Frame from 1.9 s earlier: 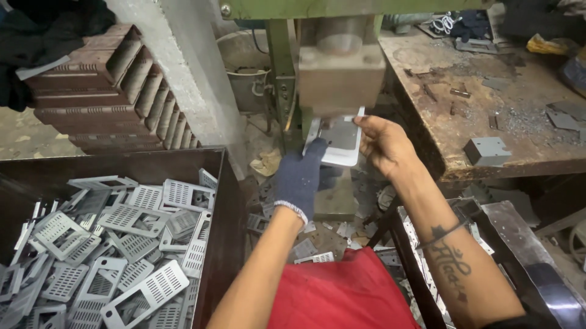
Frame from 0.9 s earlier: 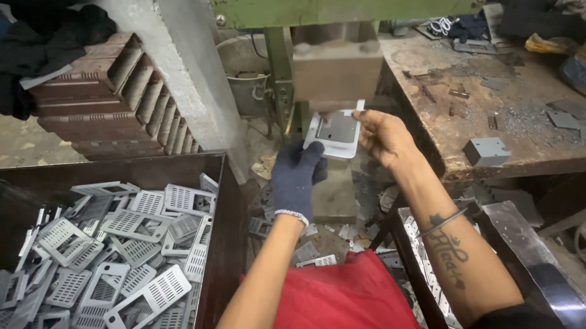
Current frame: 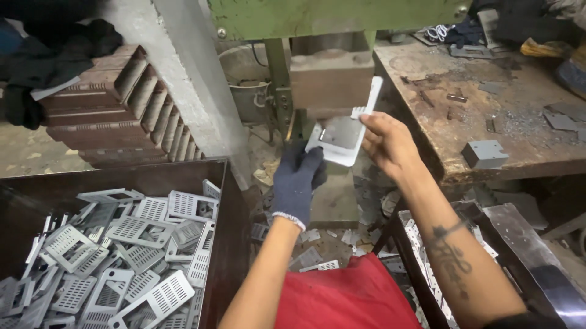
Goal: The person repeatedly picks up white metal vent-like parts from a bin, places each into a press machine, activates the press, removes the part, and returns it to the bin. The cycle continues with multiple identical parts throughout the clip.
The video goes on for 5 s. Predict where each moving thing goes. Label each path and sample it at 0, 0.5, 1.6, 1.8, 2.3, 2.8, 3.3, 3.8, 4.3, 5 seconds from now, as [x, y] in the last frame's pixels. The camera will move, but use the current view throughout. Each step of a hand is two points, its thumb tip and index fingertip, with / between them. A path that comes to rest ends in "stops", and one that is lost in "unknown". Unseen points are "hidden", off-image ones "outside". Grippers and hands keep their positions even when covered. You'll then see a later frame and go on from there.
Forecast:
white vent plate with hinged flap: [346, 126] [379, 142] [376, 176] [374, 179] [379, 182] [376, 183] [378, 190] [359, 201] [359, 202] [365, 188]
left hand: [316, 152]/[315, 146] [329, 178]/[327, 160] [331, 193]/[328, 186] [330, 194]/[327, 184] [331, 197]/[335, 182] [335, 209]/[335, 181] [339, 209]/[328, 181] [296, 182]/[303, 181] [303, 185]/[306, 178] [332, 213]/[324, 196]
right hand: [366, 119]/[363, 117] [394, 160]/[395, 151] [377, 202]/[382, 186] [375, 203]/[379, 189] [400, 194]/[386, 184] [399, 190]/[387, 182] [399, 194]/[392, 187] [376, 211]/[369, 206] [379, 210]/[371, 205] [383, 205]/[378, 195]

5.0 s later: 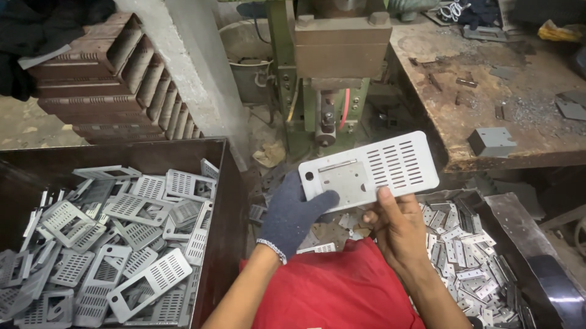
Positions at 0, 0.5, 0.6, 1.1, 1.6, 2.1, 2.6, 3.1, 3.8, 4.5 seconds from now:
white vent plate with hinged flap: [369, 172] [365, 174] [364, 175] [363, 177] [364, 177] [367, 180] [369, 180] [363, 183] [349, 197] [354, 193]
left hand: [334, 195]/[326, 178] [332, 194]/[325, 182] [331, 194]/[325, 183] [331, 196]/[326, 185] [326, 186]/[323, 183] [329, 189]/[327, 189] [322, 194]/[331, 186] [307, 181]/[321, 178] [281, 171]/[289, 166] [305, 181]/[313, 172]
right hand: [386, 189]/[382, 179] [383, 190]/[378, 182] [381, 190]/[376, 183] [366, 198]/[373, 187] [368, 197]/[374, 185] [369, 200]/[376, 189] [381, 196]/[379, 185] [375, 199]/[374, 189] [385, 198]/[376, 191] [396, 190]/[383, 184]

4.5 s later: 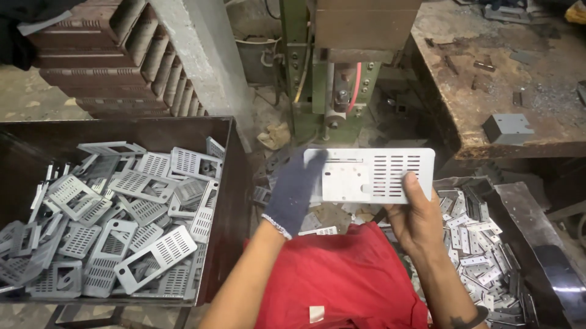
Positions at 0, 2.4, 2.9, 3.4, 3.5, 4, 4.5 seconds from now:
white vent plate with square opening: [156, 260] [172, 221] [150, 158] [228, 176] [243, 171] [316, 173] [322, 169]
small metal hinge: hidden hidden hidden hidden hidden [368, 174] [337, 194]
left hand: [318, 161]/[325, 152] [172, 219]/[166, 209] [152, 166]/[154, 148] [248, 179]/[251, 165] [264, 179]/[267, 161] [321, 197]/[326, 185] [323, 197]/[330, 192]

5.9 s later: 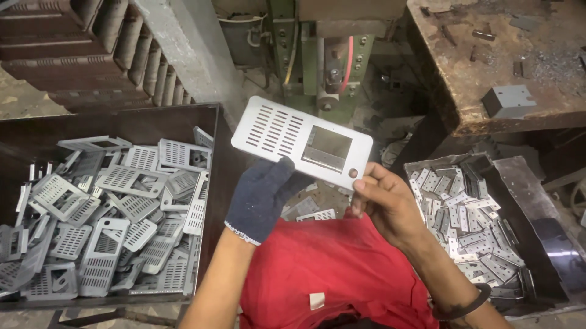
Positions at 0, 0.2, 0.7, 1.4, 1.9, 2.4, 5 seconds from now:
white vent plate with square opening: [302, 142] [304, 142] [309, 133] [329, 53] [332, 61] [335, 57] [309, 224]
small metal hinge: [324, 160] [324, 161] [329, 153] [341, 67] hidden hidden hidden
small grey metal flap: [514, 96] [514, 96] [514, 96] [514, 96] [514, 96] [514, 96] [495, 86]
left hand: [284, 164]/[296, 157] [283, 162]/[297, 159] [290, 158]/[299, 158] [306, 74]/[310, 68] [309, 62]/[315, 72] [298, 77]/[303, 56] [270, 253]/[278, 242]
right hand: [360, 183]/[352, 177] [360, 185]/[353, 179] [366, 179]/[358, 169] [377, 91]/[379, 93] [375, 85]/[382, 94] [377, 88]/[381, 92] [489, 99]/[531, 91]

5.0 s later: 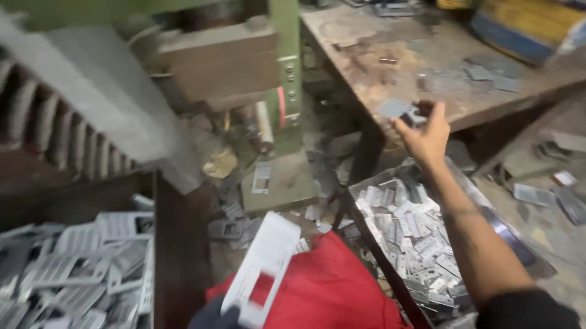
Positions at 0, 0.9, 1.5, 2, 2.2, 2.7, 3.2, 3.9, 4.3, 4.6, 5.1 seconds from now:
white vent plate with square opening: [263, 270] [287, 190] [293, 193] [293, 200] [293, 199] [292, 199] [297, 192] [263, 125] [264, 128] [265, 125] [267, 122]
small metal hinge: hidden [276, 205] [278, 208] [274, 212] [274, 212] [271, 212] [275, 203] [239, 126] stops
small grey metal flap: [395, 109] [298, 201] [294, 212] [290, 220] [289, 219] [288, 219] [291, 211] [258, 136] [258, 138] [259, 136] [262, 132]
left hand: [224, 314]/[233, 298] [266, 230]/[272, 222] [271, 231]/[278, 221] [267, 231]/[275, 222] [265, 229]/[274, 224] [263, 231]/[271, 222] [264, 224]/[271, 211] [227, 147]/[235, 137] stops
right hand: [395, 119]/[425, 108] [309, 223]/[327, 192] [317, 197]/[319, 180] [311, 203]/[310, 198] [310, 203]/[310, 196] [307, 207]/[307, 197] [315, 199]/[316, 189] [284, 121]/[289, 117] [284, 120]/[290, 118] [285, 118]/[292, 116] [286, 112]/[292, 111]

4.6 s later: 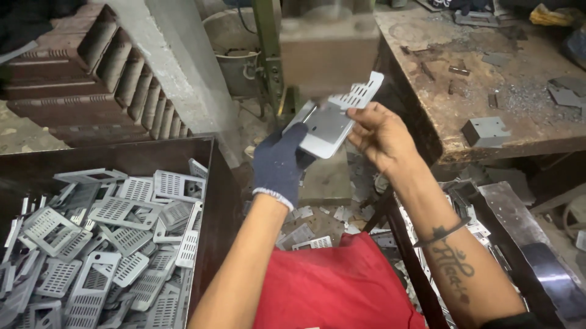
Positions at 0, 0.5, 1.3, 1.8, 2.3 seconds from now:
white vent plate with square opening: [334, 114] [337, 112] [341, 108] [425, 115] hidden
small grey metal flap: [328, 123] [331, 120] [335, 118] [416, 125] hidden
left hand: [299, 126]/[304, 121] [297, 127]/[301, 120] [291, 132]/[293, 129] [178, 191]/[180, 187] [185, 273]/[170, 258]
right hand: [355, 111]/[362, 109] [357, 105]/[363, 104] [362, 100]/[369, 99] [414, 153]/[422, 117] unknown

